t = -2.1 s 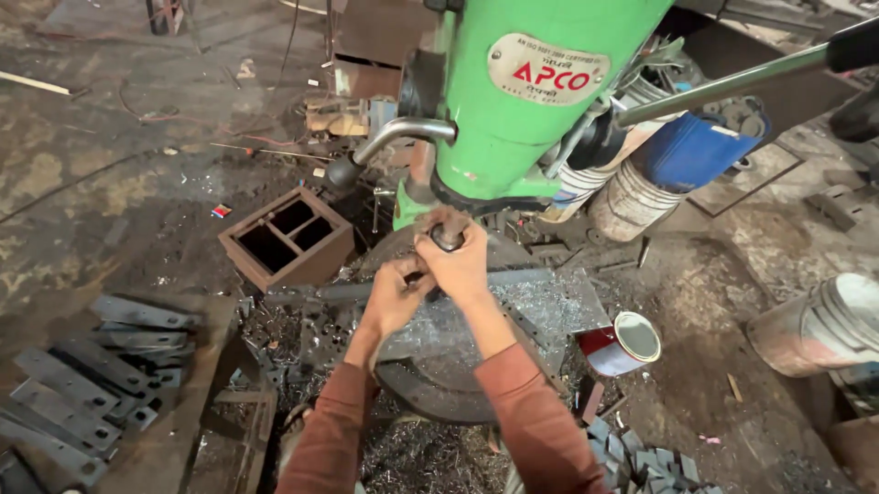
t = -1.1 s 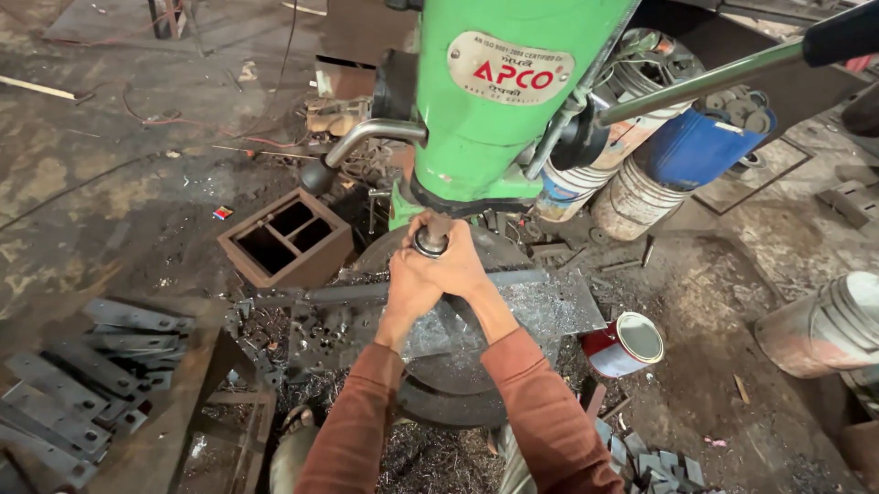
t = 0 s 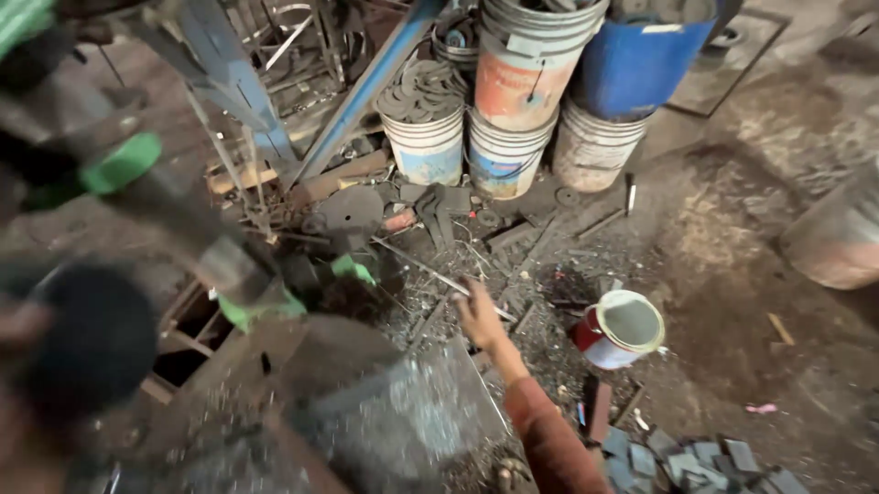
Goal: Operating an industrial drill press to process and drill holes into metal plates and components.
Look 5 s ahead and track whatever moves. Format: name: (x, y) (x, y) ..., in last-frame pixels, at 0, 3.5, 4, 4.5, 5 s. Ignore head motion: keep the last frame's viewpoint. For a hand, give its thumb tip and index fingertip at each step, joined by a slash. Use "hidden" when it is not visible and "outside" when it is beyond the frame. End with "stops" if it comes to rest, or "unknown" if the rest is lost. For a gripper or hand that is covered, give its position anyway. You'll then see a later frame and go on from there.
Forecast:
long steel plate with raised edge: (316, 432) (316, 432) (316, 432) (292, 400) (293, 400)
right hand: (456, 293)/(462, 275) (522, 331)/(500, 319) (518, 367)/(523, 348) (516, 328)/(502, 334) (520, 308)/(506, 319)

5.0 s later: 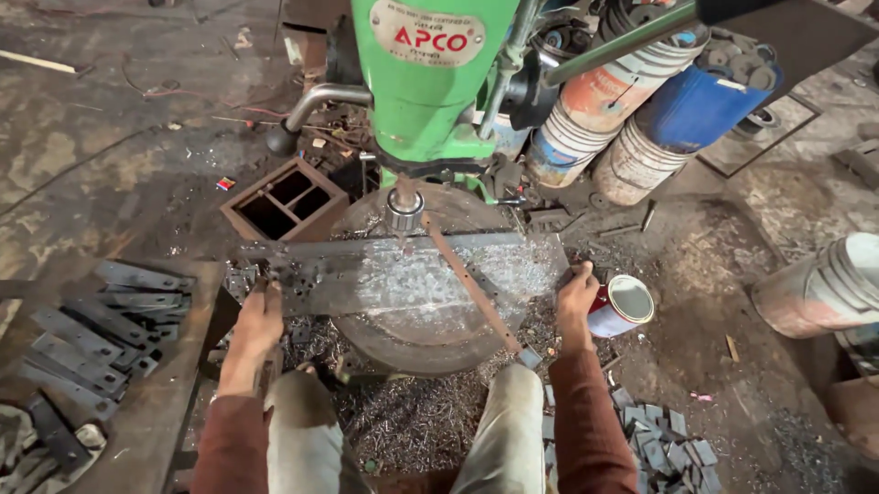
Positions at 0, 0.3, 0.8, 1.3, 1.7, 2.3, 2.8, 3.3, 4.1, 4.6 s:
drill bit: (402, 243) (402, 243) (402, 243) (402, 243) (390, 257) (394, 253) (395, 258) (395, 255) (402, 244) (400, 243)
left hand: (273, 286)/(270, 292) (274, 283)/(276, 290) (268, 280)/(274, 285) (282, 287)/(256, 278) (395, 255)/(391, 245) (390, 244)/(390, 245) (391, 248)/(392, 246) (390, 253)/(390, 249) (401, 253)/(395, 242) (397, 252)/(395, 240)
right hand: (589, 262)/(571, 270) (590, 263)/(569, 276) (590, 269)/(568, 285) (576, 260)/(582, 259) (370, 224)/(404, 190) (368, 234)/(369, 203) (371, 229)/(374, 207) (407, 246)/(423, 221) (433, 179)/(407, 178) (445, 177)/(416, 168)

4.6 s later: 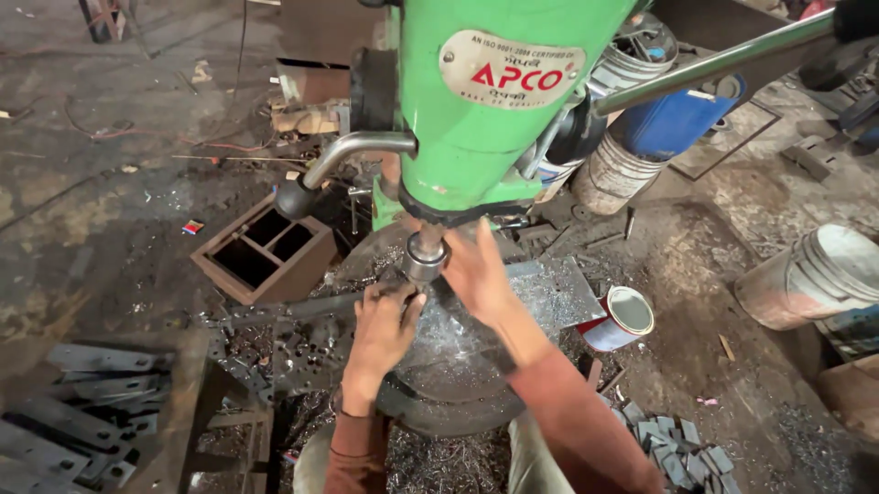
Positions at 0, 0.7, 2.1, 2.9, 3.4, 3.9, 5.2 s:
steel drill chuck: (423, 259) (422, 261) (425, 261) (424, 265) (419, 263) (419, 255) (425, 227)
drill bit: (416, 288) (421, 292) (414, 290) (412, 296) (408, 293) (405, 290) (407, 265)
left hand: (421, 303)/(416, 288) (424, 304)/(420, 301) (421, 293)/(417, 293) (415, 298)/(415, 291) (414, 297)/(408, 293) (411, 289)/(407, 272) (413, 273)/(404, 256)
right hand: (476, 220)/(439, 210) (464, 218)/(409, 224) (501, 233)/(470, 212) (463, 218)/(442, 214) (458, 241)/(447, 222) (385, 283)/(387, 250) (390, 255)/(397, 218)

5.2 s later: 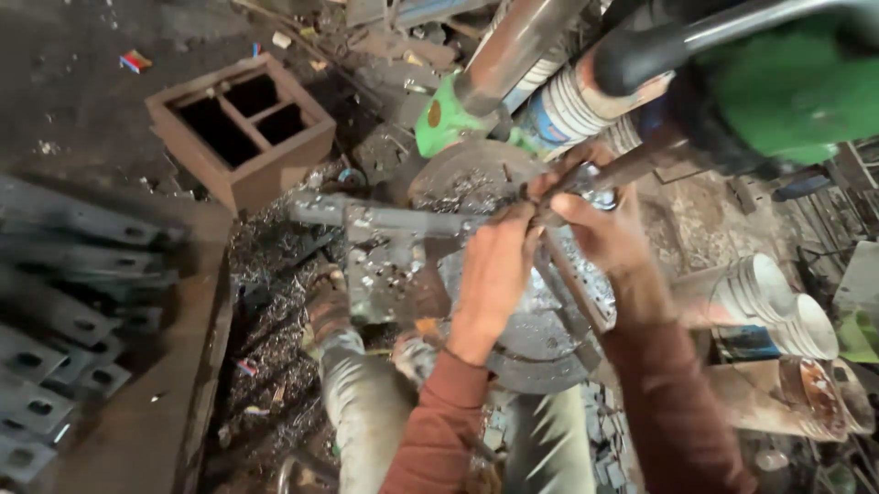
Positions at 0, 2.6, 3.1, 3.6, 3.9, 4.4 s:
steel drill chuck: (584, 188) (541, 209) stops
drill bit: (536, 220) (524, 244) stops
right hand: (552, 207)/(570, 168) (485, 449)/(494, 442) (490, 453)/(498, 441) (502, 456)/(511, 442) (603, 416)/(623, 401) (595, 365)/(612, 353)

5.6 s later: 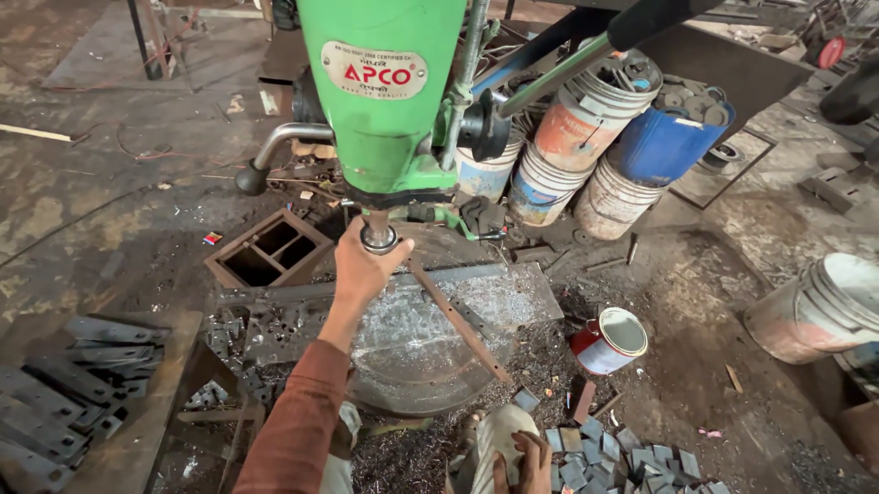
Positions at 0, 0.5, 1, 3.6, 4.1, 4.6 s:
rusty flat bar with holes: (460, 322) (460, 322) (460, 322) hidden (459, 409) (464, 409)
small flat metal strip: hidden hidden hidden (423, 204) (445, 257) (445, 268)
left hand: (410, 243)/(384, 235) (404, 249)/(390, 229) (405, 261)/(372, 229) (448, 228)/(439, 236) (435, 266)/(444, 256) (433, 268)/(440, 263)
right hand: (497, 453)/(517, 436) (497, 454)/(516, 438) (492, 409)/(518, 387) unknown

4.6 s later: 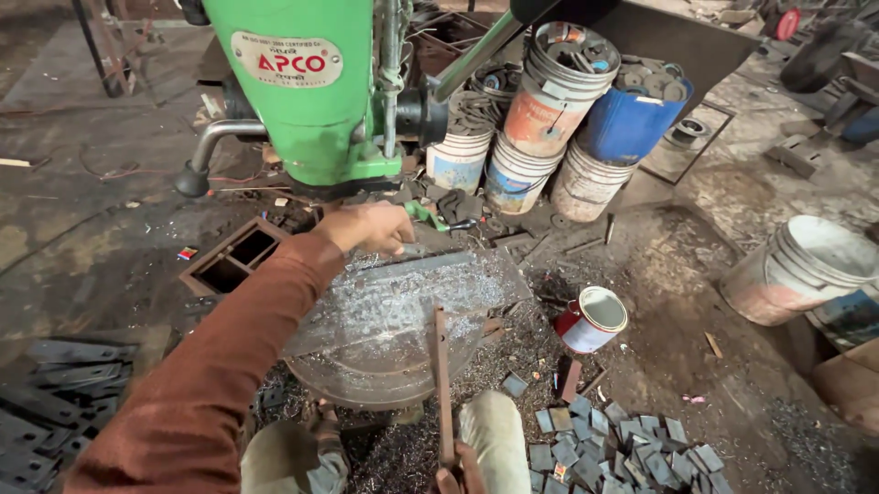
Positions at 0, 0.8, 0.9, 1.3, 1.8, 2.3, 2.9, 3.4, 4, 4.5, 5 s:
rusty flat bar with holes: (444, 387) (473, 329) (420, 294) (393, 305) (463, 338) (464, 336) (363, 314) (440, 333) (465, 335) (467, 337) (467, 314)
small flat metal strip: (409, 250) (410, 259) (407, 255) (403, 253) (398, 251) (405, 259) (392, 258) (402, 249) (409, 255) (403, 259) (400, 263)
left hand: (396, 251)/(405, 246) (391, 259)/(406, 251) (394, 256)/(406, 249) (385, 253)/(395, 253) (393, 254)/(404, 241) (384, 259)/(393, 252) (373, 250)/(379, 247) (384, 252)/(396, 242) (386, 257)/(404, 249) (383, 256)/(399, 252) (383, 258)/(383, 254)
right hand: (444, 466)/(449, 445) (441, 339)/(436, 351) (424, 319)/(418, 336) (391, 316)/(377, 340) (457, 352)/(439, 363) (456, 353)/(435, 364) (365, 321)/(358, 341) (433, 353)/(416, 367) (456, 353)/(437, 360) (461, 354)/(439, 364) (463, 322)/(441, 339)

